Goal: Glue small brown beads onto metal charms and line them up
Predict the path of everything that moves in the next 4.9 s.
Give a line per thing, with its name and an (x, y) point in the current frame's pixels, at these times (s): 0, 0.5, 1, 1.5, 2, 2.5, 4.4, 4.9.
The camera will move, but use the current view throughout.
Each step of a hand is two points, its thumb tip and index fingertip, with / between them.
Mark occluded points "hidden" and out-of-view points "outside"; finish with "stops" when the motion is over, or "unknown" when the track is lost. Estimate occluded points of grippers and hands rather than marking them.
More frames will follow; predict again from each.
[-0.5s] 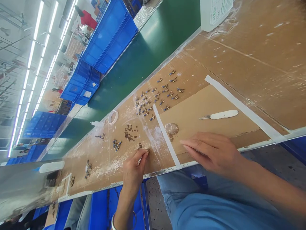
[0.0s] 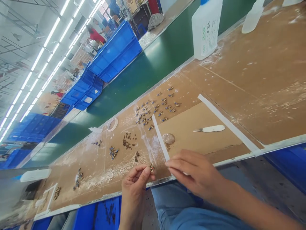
blue and gold metal charm: (152, 168) (160, 175) (144, 173) (143, 165) (165, 183) (165, 183) (159, 122) (159, 122)
small brown bead: (153, 169) (161, 176) (144, 174) (144, 166) (164, 185) (165, 185) hidden hidden
left hand: (150, 168)/(150, 168) (159, 177)/(159, 176) (142, 172)/(144, 171) (143, 165)/(144, 166) (163, 186)/(162, 185) (162, 185)/(164, 188) (116, 163)/(119, 160) (114, 167)/(117, 165)
right hand: (173, 167)/(167, 167) (167, 177)/(164, 178) (180, 169)/(173, 168) (188, 157)/(182, 157) (173, 184)/(166, 185) (174, 187)/(166, 186) unknown

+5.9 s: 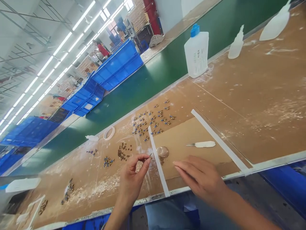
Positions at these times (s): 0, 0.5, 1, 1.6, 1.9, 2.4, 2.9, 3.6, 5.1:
blue and gold metal charm: (151, 157) (160, 151) (159, 150) (126, 176) (127, 174) (125, 177) (124, 178) (124, 179) (123, 176)
left hand: (149, 160)/(149, 158) (157, 152)/(160, 154) (156, 153)/(158, 155) (125, 178)/(124, 178) (125, 175)/(126, 175) (122, 178)/(124, 177) (122, 181)/(124, 180) (122, 182)/(125, 180) (122, 178)/(124, 178)
right hand: (180, 166)/(174, 165) (180, 166)/(175, 165) (182, 166)/(176, 164) (181, 172)/(176, 169) (162, 189)/(156, 188) (145, 192)/(142, 193) (134, 190)/(134, 185) (135, 186)/(134, 184) (133, 184)/(133, 180)

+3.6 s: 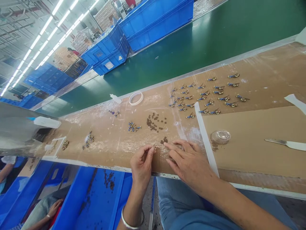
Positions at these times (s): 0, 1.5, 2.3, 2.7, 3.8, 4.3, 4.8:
blue and gold metal charm: (155, 147) (155, 143) (159, 151) (164, 154) (168, 153) stops
small brown bead: hidden (162, 141) (170, 154) (170, 154) (170, 154) (170, 153) hidden
left hand: (153, 149)/(155, 148) (153, 145)/(154, 145) (159, 152)/(159, 151) (162, 156)/(163, 155) (169, 154)/(168, 156) (170, 153)/(168, 155) (172, 154)/(172, 156)
right hand: (169, 158)/(168, 156) (167, 155)/(167, 151) (175, 173)/(174, 174) (178, 172)/(178, 173) (194, 175)/(192, 176) stops

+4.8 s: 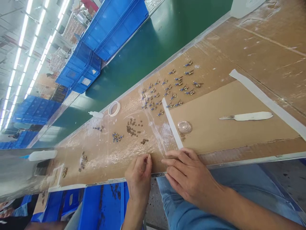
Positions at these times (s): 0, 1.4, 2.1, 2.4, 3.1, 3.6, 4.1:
blue and gold metal charm: (149, 155) (166, 180) (170, 104) (194, 96) stops
small brown bead: hidden hidden hidden hidden (140, 145) (143, 151) (149, 155)
left hand: (148, 157)/(150, 158) (159, 190)/(165, 192) (167, 104)/(169, 106) (190, 94)/(192, 95) (137, 147)/(140, 144) (140, 152)/(144, 151) (146, 162)/(149, 156)
right hand: (167, 173)/(165, 172) (173, 184)/(164, 184) (238, 135)/(227, 131) (238, 132)/(227, 127) unknown

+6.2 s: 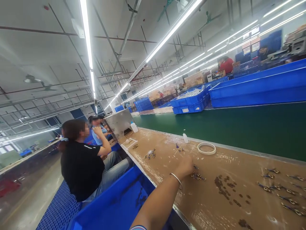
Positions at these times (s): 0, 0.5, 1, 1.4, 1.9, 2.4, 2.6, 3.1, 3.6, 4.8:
blue and gold metal charm: hidden (209, 167) outside outside outside outside (275, 228) outside outside outside
left hand: (197, 170)/(194, 165) (214, 164)/(211, 168) outside outside outside outside outside/(263, 222) outside outside outside

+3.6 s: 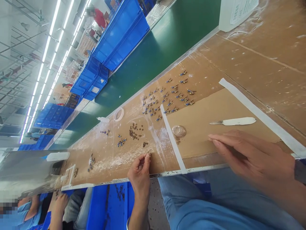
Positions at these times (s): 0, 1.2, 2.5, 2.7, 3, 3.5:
blue and gold metal charm: (150, 154) (174, 178) hidden hidden hidden hidden
small brown bead: (150, 155) (174, 181) hidden hidden hidden hidden
small brown bead: hidden hidden hidden hidden (138, 139) (151, 153)
left hand: (150, 155)/(148, 156) (172, 182)/(170, 180) (139, 112)/(141, 114) (133, 135)/(136, 136) (136, 142)/(140, 142) (148, 156)/(152, 155)
right hand: (216, 139)/(211, 136) (183, 181)/(175, 180) (217, 143)/(210, 135) (215, 146)/(210, 136) (213, 148)/(208, 138) (212, 142)/(207, 138)

